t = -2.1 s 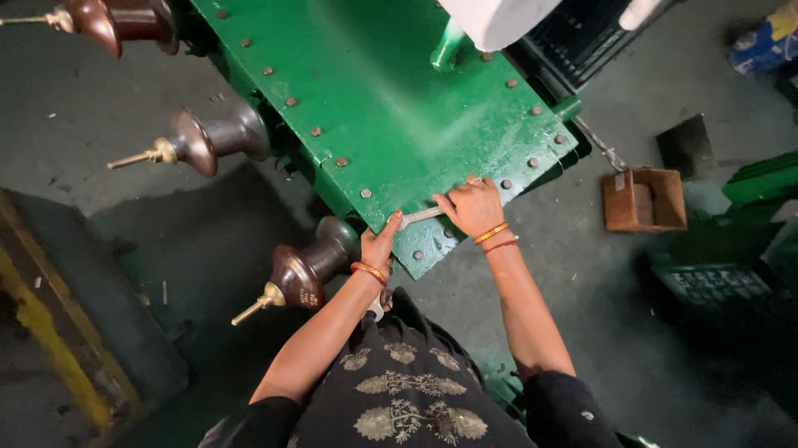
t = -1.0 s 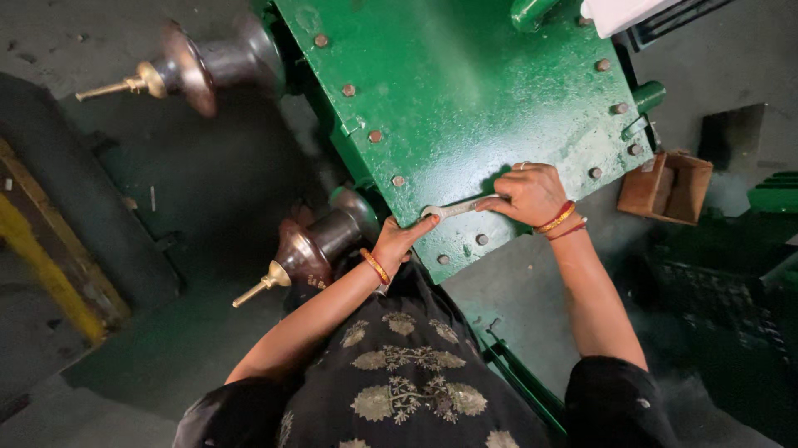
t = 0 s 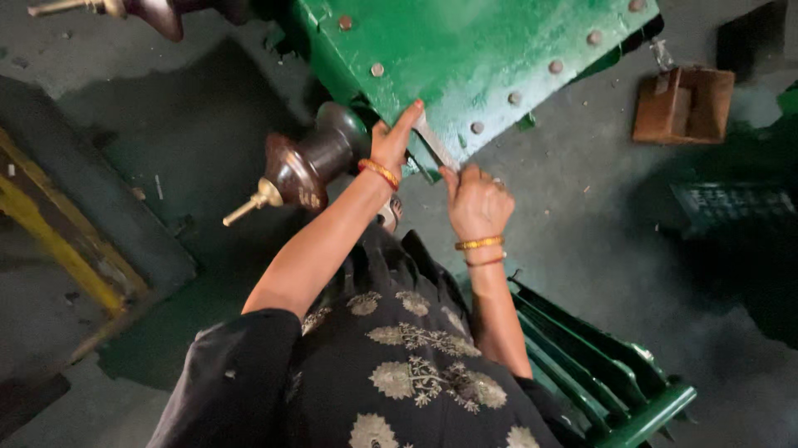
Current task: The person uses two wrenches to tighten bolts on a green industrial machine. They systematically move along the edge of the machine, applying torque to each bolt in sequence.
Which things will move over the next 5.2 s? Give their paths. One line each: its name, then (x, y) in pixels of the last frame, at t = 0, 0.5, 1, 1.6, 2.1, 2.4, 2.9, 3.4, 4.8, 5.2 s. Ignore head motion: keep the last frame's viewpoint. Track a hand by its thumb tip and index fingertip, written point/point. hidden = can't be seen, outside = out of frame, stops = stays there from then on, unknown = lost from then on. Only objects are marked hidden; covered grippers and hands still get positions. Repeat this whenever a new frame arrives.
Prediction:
silver open-ended wrench: (440, 151) (469, 123) (463, 126) (443, 146) (470, 122) (455, 119) (453, 122) (464, 119) (438, 102) (428, 123)
silver open-ended wrench: (390, 221) (390, 221) hidden hidden (391, 223) hidden hidden hidden (374, 188) (348, 168)
left hand: (418, 109)/(418, 116) (408, 130)/(416, 142) (423, 127)/(423, 130) (420, 102)/(415, 100) (417, 134)/(421, 141) (435, 146)/(431, 141) (417, 123)/(416, 125) (421, 97)/(421, 100) (384, 160)/(393, 162) (355, 120)/(362, 109)
right hand: (446, 169)/(468, 184) (480, 121)/(516, 118) (464, 134)/(495, 129) (443, 165)/(470, 176) (476, 127)/(513, 126) (462, 112)/(496, 101) (457, 118)/(489, 117) (453, 131)/(493, 132) (451, 119)/(480, 123) (436, 139)/(462, 144)

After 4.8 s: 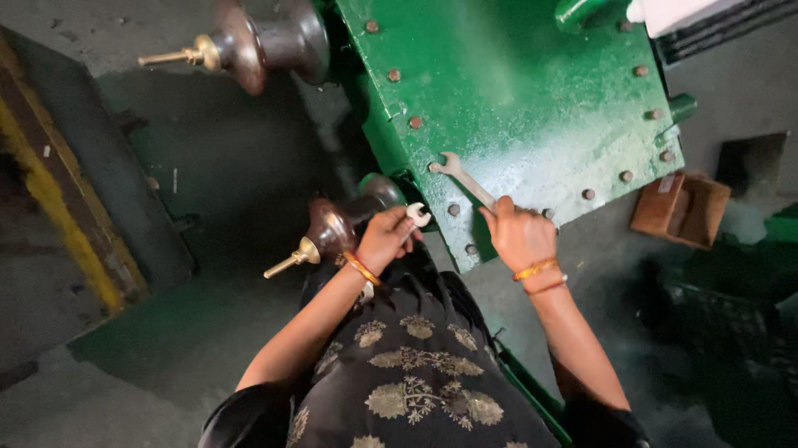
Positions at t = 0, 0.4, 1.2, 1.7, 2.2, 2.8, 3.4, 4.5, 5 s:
silver open-ended wrench: (478, 190) (462, 202) (459, 292) (405, 297) (357, 311) (460, 250) (472, 245) (390, 240) (427, 239)
silver open-ended wrench: (397, 244) (376, 221) (391, 198) (373, 184) (386, 198) (377, 190) (359, 212) stops
left hand: (411, 221)/(419, 224) (393, 179)/(401, 170) (433, 184)/(432, 186) (408, 171)/(417, 170) (434, 162)/(440, 174) (410, 198)/(430, 191) (396, 221)/(413, 233) (396, 223)/(416, 226) (388, 217)/(410, 218)
right hand: (486, 208)/(511, 218) (467, 218)/(489, 227) (467, 313)/(468, 318) (409, 315)/(408, 330) (352, 331)/(344, 347) (458, 265)/(475, 285) (478, 261)/(503, 262) (334, 273)/(342, 252) (390, 86)/(402, 88)

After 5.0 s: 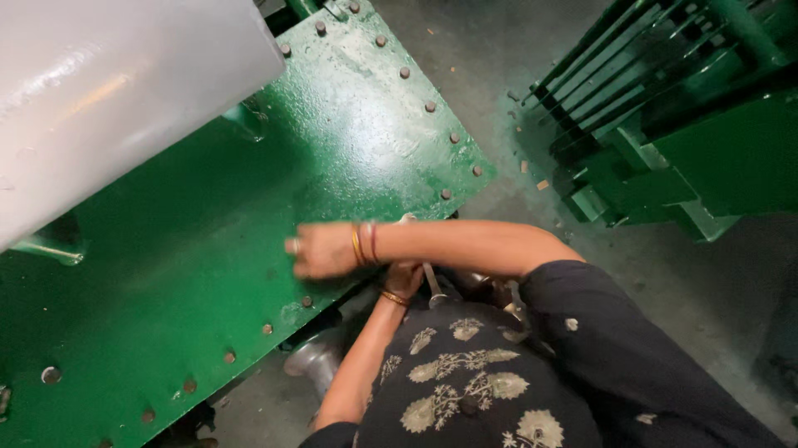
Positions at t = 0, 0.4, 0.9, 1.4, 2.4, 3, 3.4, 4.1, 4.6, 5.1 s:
silver open-ended wrench: (443, 212) (436, 185) (433, 259) (383, 198) (431, 259) (409, 189) (463, 218) (461, 189) (415, 189) (433, 190)
silver open-ended wrench: (430, 275) (428, 271) (426, 280) (416, 269) hidden (425, 274) (429, 270) (429, 265) (423, 273) (414, 269)
left hand: (425, 250)/(421, 228) (418, 249)/(426, 242) (384, 231)/(427, 228) (397, 236)/(410, 227) (393, 237)/(430, 228) (407, 243)/(431, 244) (410, 237)/(435, 233) (413, 228)/(432, 231) (407, 234)/(429, 251) (390, 223)/(409, 246)
right hand: (313, 275)/(312, 264) (441, 151)/(443, 141) (454, 307)/(437, 302) (340, 184)/(330, 176) (449, 323)/(445, 316) (383, 155)/(376, 145) (481, 222)/(499, 217) (461, 187)/(481, 176) (417, 198)/(411, 181) (427, 195)/(444, 177)

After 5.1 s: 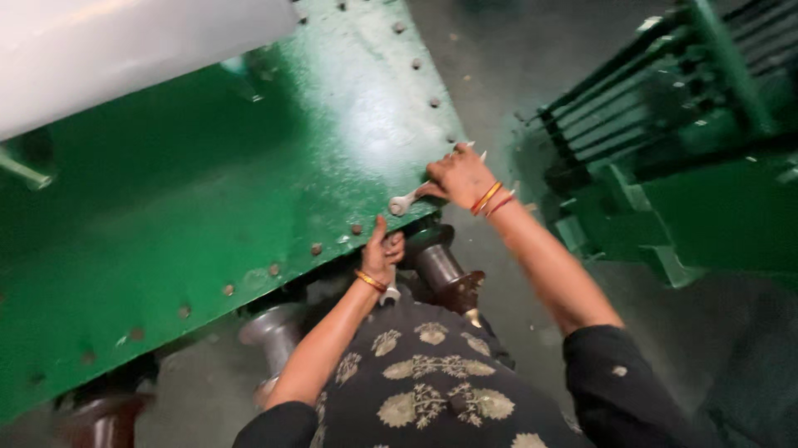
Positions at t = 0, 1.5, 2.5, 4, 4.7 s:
silver open-ended wrench: (426, 189) (437, 200) (441, 197) (458, 198) (437, 199)
left hand: (378, 214)/(392, 240) (391, 218)/(402, 226) (396, 221)/(405, 242) (400, 220)/(407, 226) (381, 216)/(394, 224)
right hand: (419, 193)/(439, 179) (432, 208)/(451, 201) (439, 201)/(460, 193) (460, 208)/(491, 195) (441, 189)/(464, 193)

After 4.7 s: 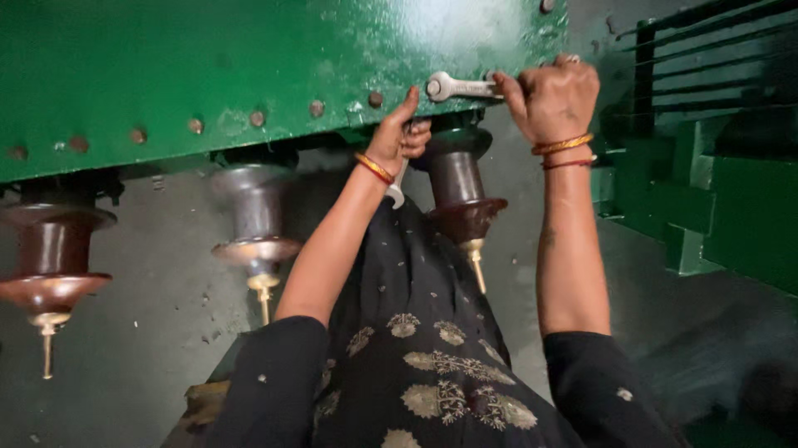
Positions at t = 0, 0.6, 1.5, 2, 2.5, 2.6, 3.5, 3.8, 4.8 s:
silver open-ended wrench: (487, 90) (497, 135) (476, 92) (480, 79) (489, 73) (491, 78) (500, 93) (508, 97) (435, 86)
silver open-ended wrench: (404, 158) (411, 170) (403, 179) (399, 167) (396, 147) (399, 144) (417, 154) (405, 166) (398, 180)
left hand: (411, 91)/(423, 106) (423, 110)/(427, 134) (405, 123)/(418, 143) (393, 102)/(398, 144) (405, 74)/(417, 88) (408, 74)/(420, 78) (433, 128)/(442, 119) (422, 143)/(432, 147) (411, 157)/(422, 154)
right hand: (498, 77)/(523, 93) (494, 146)/(530, 161) (483, 79)/(515, 68) (498, 77)/(524, 67) (485, 97)/(532, 84) (477, 97)/(530, 96) (495, 107)/(536, 119) (515, 116)/(548, 123) (479, 106)/(497, 103)

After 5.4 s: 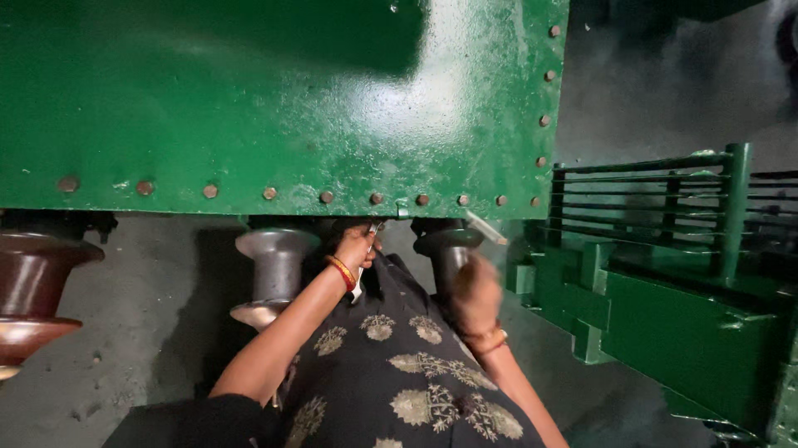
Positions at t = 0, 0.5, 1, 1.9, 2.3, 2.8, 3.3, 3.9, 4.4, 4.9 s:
silver open-ended wrench: (485, 231) (455, 238) (442, 214) (457, 197) (417, 181) (420, 164) (317, 140) (246, 149) (511, 139) (513, 205)
silver open-ended wrench: (365, 255) (362, 253) (359, 251) (375, 241) (392, 232) (396, 223) (405, 219) (400, 221) (396, 223) (398, 237)
left hand: (375, 230)/(382, 230) (370, 229)/(379, 227) (369, 226)/(376, 224) (382, 221)/(392, 215) (396, 221)/(404, 214) (399, 216)/(406, 212) (407, 211)/(414, 202) (412, 200)/(416, 199) (399, 207)/(405, 213) (414, 211)/(420, 213)
right hand: (465, 270)/(471, 256) (452, 259)/(458, 247) (453, 239)/(448, 237) (444, 226)/(439, 208) (428, 215)/(419, 204) (413, 207)/(421, 163) (343, 192)/(325, 152) (273, 186)/(231, 155) (498, 174)/(489, 165) (519, 208)/(510, 212)

